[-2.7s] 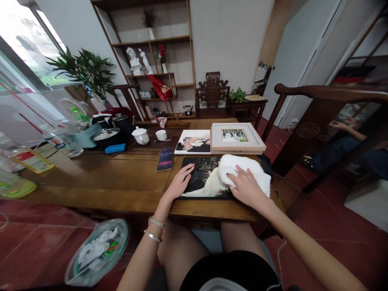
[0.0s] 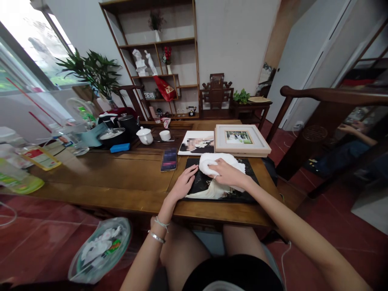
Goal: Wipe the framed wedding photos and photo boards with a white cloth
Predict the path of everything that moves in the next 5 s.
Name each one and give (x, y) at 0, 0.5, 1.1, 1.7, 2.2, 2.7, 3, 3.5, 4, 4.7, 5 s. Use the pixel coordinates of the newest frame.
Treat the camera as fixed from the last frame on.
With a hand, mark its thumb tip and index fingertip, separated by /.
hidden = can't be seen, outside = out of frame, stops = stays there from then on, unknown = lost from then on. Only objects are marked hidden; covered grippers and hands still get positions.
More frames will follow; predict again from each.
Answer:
white cloth: (221, 166) (240, 166) (198, 160) (224, 178) (221, 164) (223, 180) (229, 164) (225, 179) (227, 186) (233, 176) (224, 188)
right hand: (211, 175)/(209, 173) (239, 173)/(233, 171) (195, 159)/(191, 158) (218, 196)/(208, 185) (215, 177)/(206, 168) (220, 199)/(206, 189) (222, 176)/(214, 167) (225, 196)/(211, 187) (224, 207)/(210, 196) (232, 196)/(218, 187) (227, 211)/(211, 201)

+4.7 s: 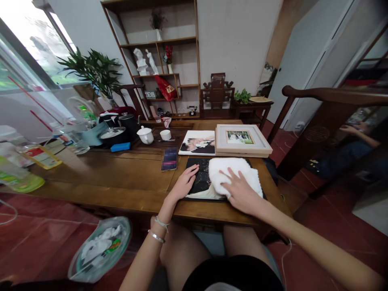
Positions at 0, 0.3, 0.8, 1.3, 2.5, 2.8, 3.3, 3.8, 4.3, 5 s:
white cloth: (234, 176) (225, 188) (252, 178) (223, 174) (247, 175) (221, 185) (253, 178) (223, 174) (241, 171) (231, 177)
right hand: (232, 196)/(219, 187) (228, 212)/(212, 202) (247, 195)/(236, 184) (220, 192)/(207, 181) (236, 190)/(229, 180) (212, 206)/(204, 194) (244, 190)/(235, 180) (219, 188)/(210, 180) (234, 181)/(232, 179) (229, 186)/(220, 184)

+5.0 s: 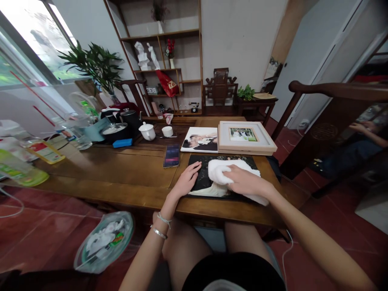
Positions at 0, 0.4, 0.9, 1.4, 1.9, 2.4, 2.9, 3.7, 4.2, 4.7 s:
white cloth: (235, 175) (208, 156) (239, 161) (248, 189) (249, 177) (248, 168) (244, 187) (236, 176) (230, 188) (227, 167)
right hand: (232, 183)/(223, 182) (202, 156)/(201, 155) (233, 157)/(227, 153) (250, 201)/(241, 199) (251, 188)/(243, 187) (245, 177)/(239, 175) (244, 210)/(230, 201) (231, 189)/(221, 181) (223, 213)/(212, 199) (214, 180)/(209, 170)

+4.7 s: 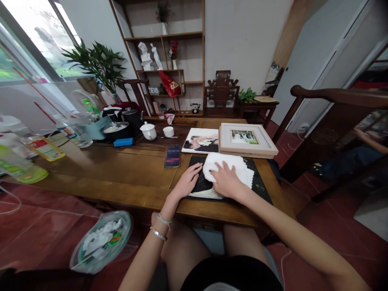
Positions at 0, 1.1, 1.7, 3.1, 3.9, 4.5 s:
white cloth: (228, 169) (237, 188) (247, 199) (231, 173) (226, 169) (225, 185)
right hand: (215, 182)/(209, 171) (231, 205)/(220, 195) (244, 223)/(230, 209) (223, 189)/(215, 179) (217, 183)/(208, 172) (220, 207)/(208, 196)

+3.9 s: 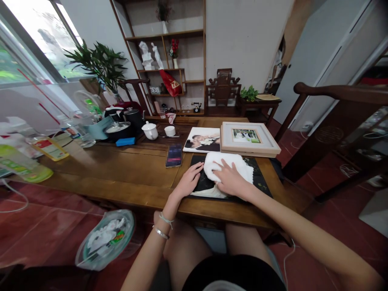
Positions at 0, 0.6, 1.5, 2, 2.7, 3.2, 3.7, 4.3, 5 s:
white cloth: (228, 168) (227, 184) (237, 166) (240, 192) (250, 193) (254, 179) (258, 175) (257, 189) (205, 159)
right hand: (219, 183)/(210, 172) (222, 206)/(210, 195) (231, 179)/(222, 173) (240, 220)/(226, 211) (259, 219)/(246, 217) (253, 187)/(247, 189) (251, 175)/(250, 176) (254, 200)/(254, 203) (196, 156)/(198, 155)

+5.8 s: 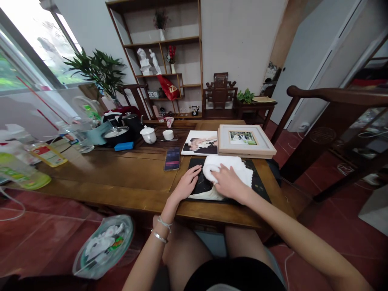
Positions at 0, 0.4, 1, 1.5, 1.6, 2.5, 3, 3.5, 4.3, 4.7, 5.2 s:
white cloth: (227, 171) (246, 182) (214, 190) (228, 168) (225, 174) (224, 188) (243, 171) (255, 176) (256, 179) (253, 177) (235, 190)
left hand: (198, 176)/(205, 169) (198, 176)/(205, 169) (188, 169)/(189, 157) (196, 173)/(200, 168) (197, 174)/(201, 169) (197, 174)/(202, 169) (198, 174)/(202, 169) (204, 177)/(202, 168) (209, 183)/(204, 170) stops
right hand: (217, 182)/(211, 176) (242, 196)/(237, 190) (207, 215)/(197, 204) (220, 180)/(214, 172) (215, 190)/(208, 180) (220, 213)/(211, 204) (233, 184)/(227, 175) (246, 189)/(240, 183) (246, 190)/(241, 183) (248, 188)/(243, 184) (232, 211)/(221, 202)

